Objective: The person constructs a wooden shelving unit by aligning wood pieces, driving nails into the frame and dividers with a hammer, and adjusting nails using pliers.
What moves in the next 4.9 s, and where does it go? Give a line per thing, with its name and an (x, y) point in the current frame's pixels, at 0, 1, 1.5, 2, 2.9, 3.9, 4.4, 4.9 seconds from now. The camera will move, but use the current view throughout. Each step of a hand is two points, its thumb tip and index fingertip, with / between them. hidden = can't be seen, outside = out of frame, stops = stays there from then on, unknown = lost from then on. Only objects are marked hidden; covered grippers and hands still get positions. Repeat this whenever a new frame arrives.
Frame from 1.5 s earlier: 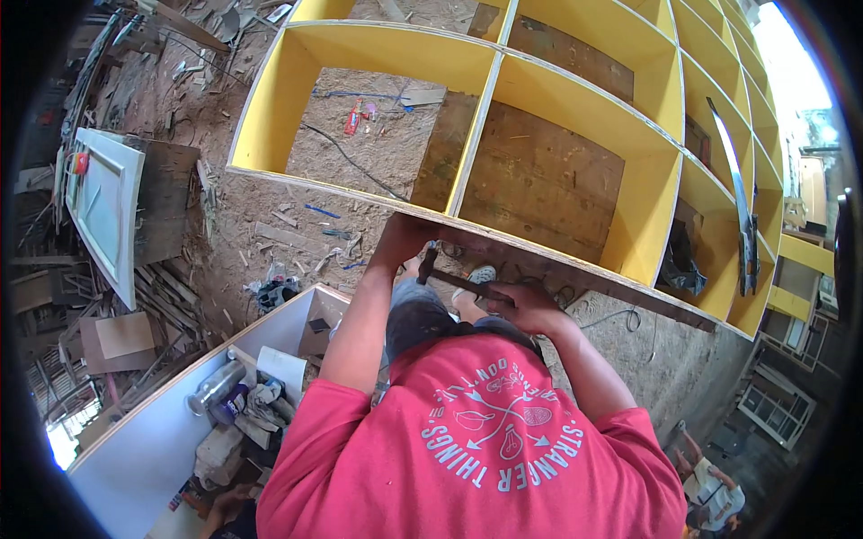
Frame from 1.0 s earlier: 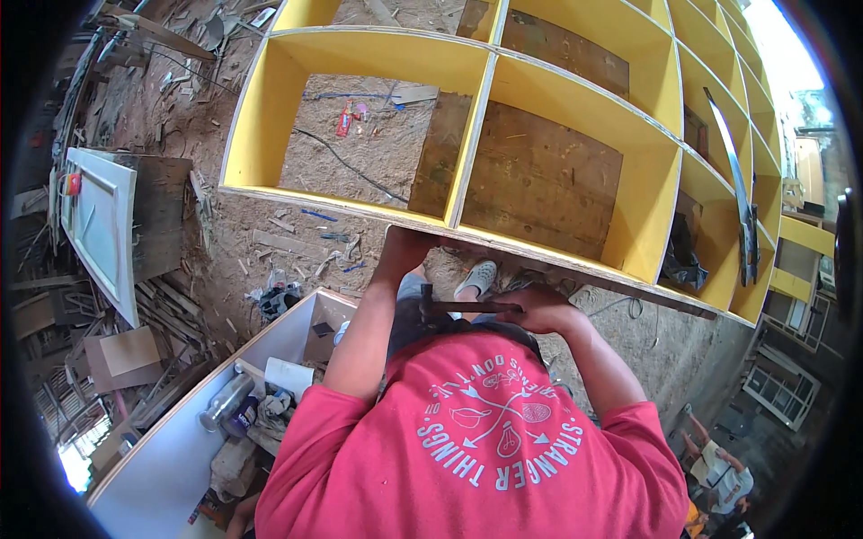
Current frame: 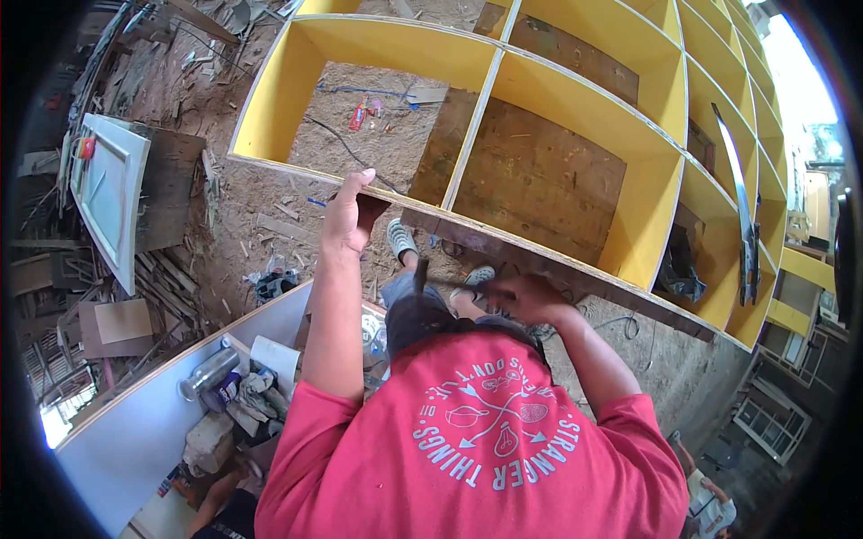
claw hammer: (449, 284) (454, 326) (459, 271) (455, 333) (454, 280) (443, 264) (455, 330) (460, 248)
right hand: (491, 307)/(482, 290) (484, 331)/(476, 321) (491, 304)/(489, 293) (483, 339)/(476, 332) (495, 291)/(495, 283) (488, 298)/(479, 285) (491, 326)/(489, 320) (492, 281)/(493, 276)

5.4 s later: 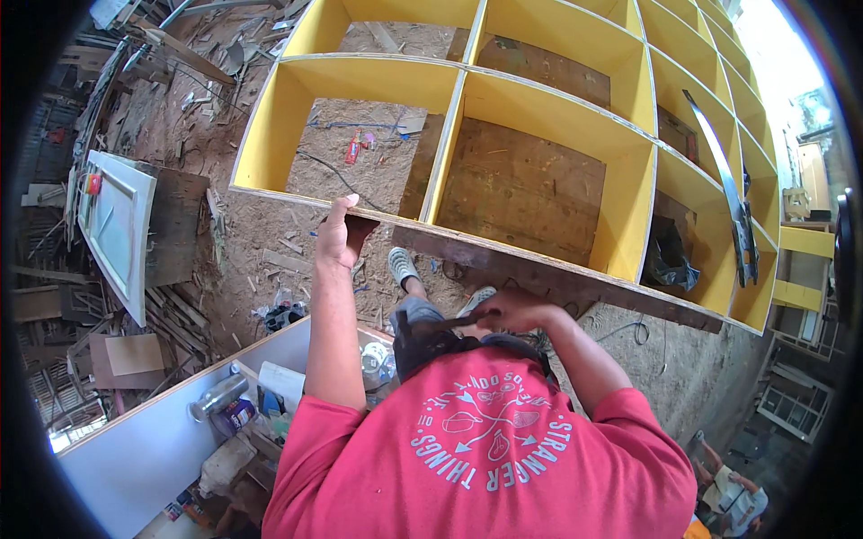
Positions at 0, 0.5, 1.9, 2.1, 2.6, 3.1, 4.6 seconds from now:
claw hammer: (438, 325) (445, 271) (737, 256) (729, 239) (727, 247) (726, 245) (457, 289)
left hand: (351, 194)/(356, 198) (352, 198)/(356, 200) (640, 262)/(636, 261) (621, 239)/(614, 242) (637, 247)/(624, 242) (655, 213)/(655, 210) (424, 243)/(421, 238)
right hand: (480, 325)/(479, 319) (482, 298)/(479, 285) (716, 270)/(713, 277) (711, 258)/(708, 266) (707, 262)/(705, 269) (703, 261)/(701, 269) (484, 317)/(494, 298)

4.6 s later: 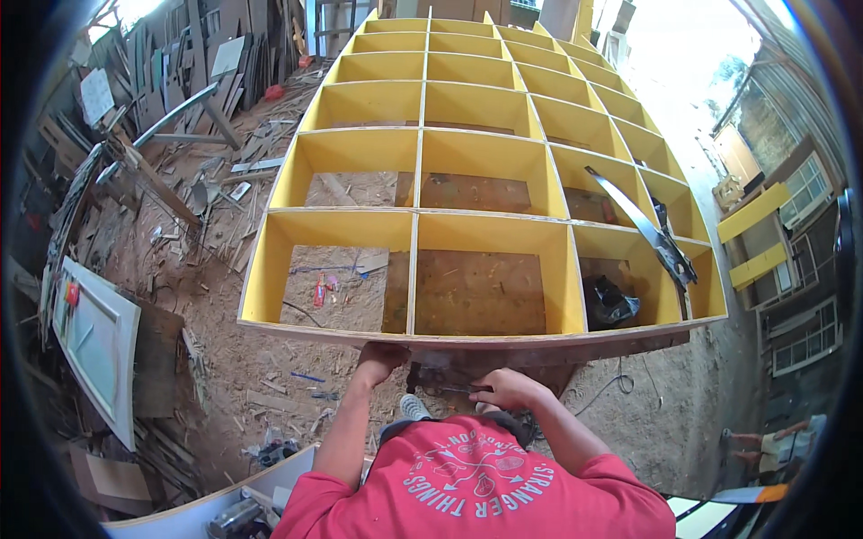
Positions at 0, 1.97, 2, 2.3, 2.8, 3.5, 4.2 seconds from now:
left hand: (408, 357)/(404, 354) (409, 352)/(408, 349) (408, 353)/(408, 349) (407, 350)/(407, 347) (408, 350)/(408, 346) (341, 319)/(350, 324) (357, 320)/(354, 322)

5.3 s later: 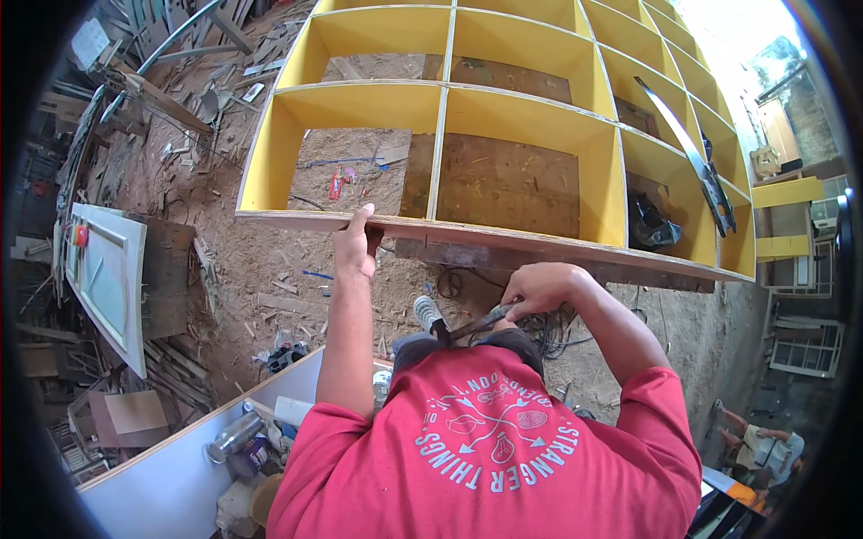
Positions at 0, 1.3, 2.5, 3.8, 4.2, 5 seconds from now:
claw hammer: (472, 327) (454, 283) (565, 204) (570, 211) stops
long-handled pincer pliers: (724, 201) (724, 201) (724, 201) (761, 190) (615, 231) (424, 279)
left hand: (368, 205)/(365, 208) (373, 212)/(371, 212) (349, 210)/(349, 218) (330, 225)/(328, 234) (362, 209)/(365, 224) (387, 205)/(362, 216)
right hand: (512, 322)/(510, 313) (497, 307)/(501, 297) (578, 226)/(574, 223) (751, 191)/(758, 190) (614, 257)/(593, 234) (417, 275)/(414, 280)

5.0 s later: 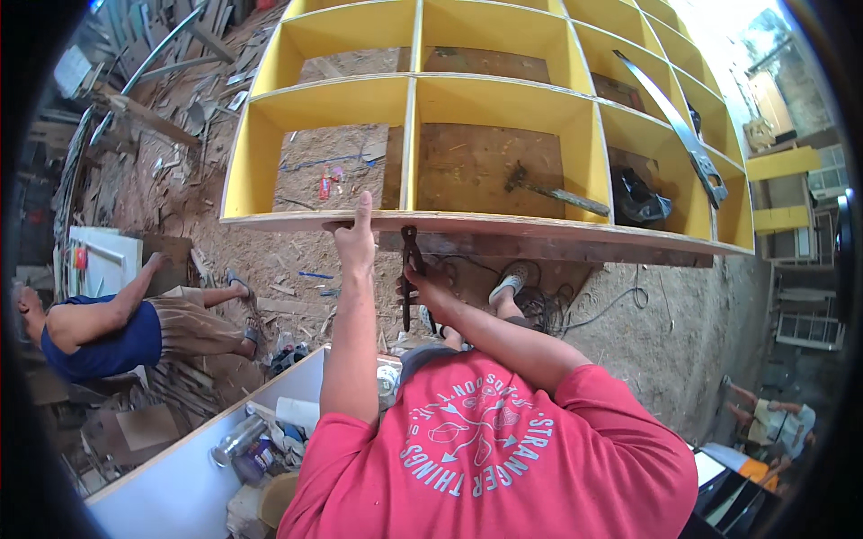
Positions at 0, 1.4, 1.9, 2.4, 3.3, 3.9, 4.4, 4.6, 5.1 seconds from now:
long-handled pincer pliers: (411, 269) (423, 270) (421, 268) (428, 261) (430, 254) (460, 265) (496, 171) (498, 188) (498, 188)
left hand: (367, 198)/(348, 212) (393, 244)/(386, 233) (396, 245)/(394, 235) (410, 240)/(408, 233) (412, 241)/(409, 236) (429, 262)/(427, 256) (412, 239)/(411, 241) stops
right hand: (404, 266)/(402, 271) (416, 264)/(408, 274) (411, 263)/(408, 279) (419, 255)/(420, 268) (426, 252)/(428, 259) (467, 283)/(479, 275) (500, 184)/(513, 174) (529, 192)/(549, 188) (576, 238)/(580, 229)

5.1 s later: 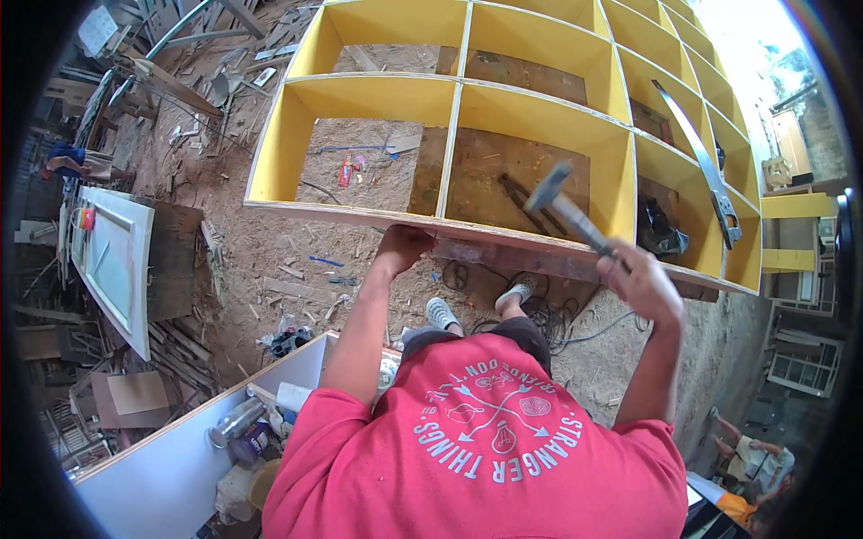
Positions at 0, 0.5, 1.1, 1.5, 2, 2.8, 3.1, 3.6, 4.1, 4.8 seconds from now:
claw hammer: (577, 218) (453, 283) (452, 287) (450, 326) (457, 277) (452, 343) (457, 340) (455, 273) (459, 319) (454, 260)
left hand: (433, 244)/(429, 245) (436, 244)/(431, 243) (435, 239)/(430, 236) (380, 203)/(381, 207) stops
right hand: (600, 267)/(604, 258) (483, 299)/(486, 290) (484, 298)/(485, 287) (484, 331)/(486, 320) (488, 290)/(494, 284) (486, 336)/(486, 328) (487, 332)/(487, 323) (486, 289)/(488, 281) (493, 333)/(487, 324) (485, 278)/(488, 265)

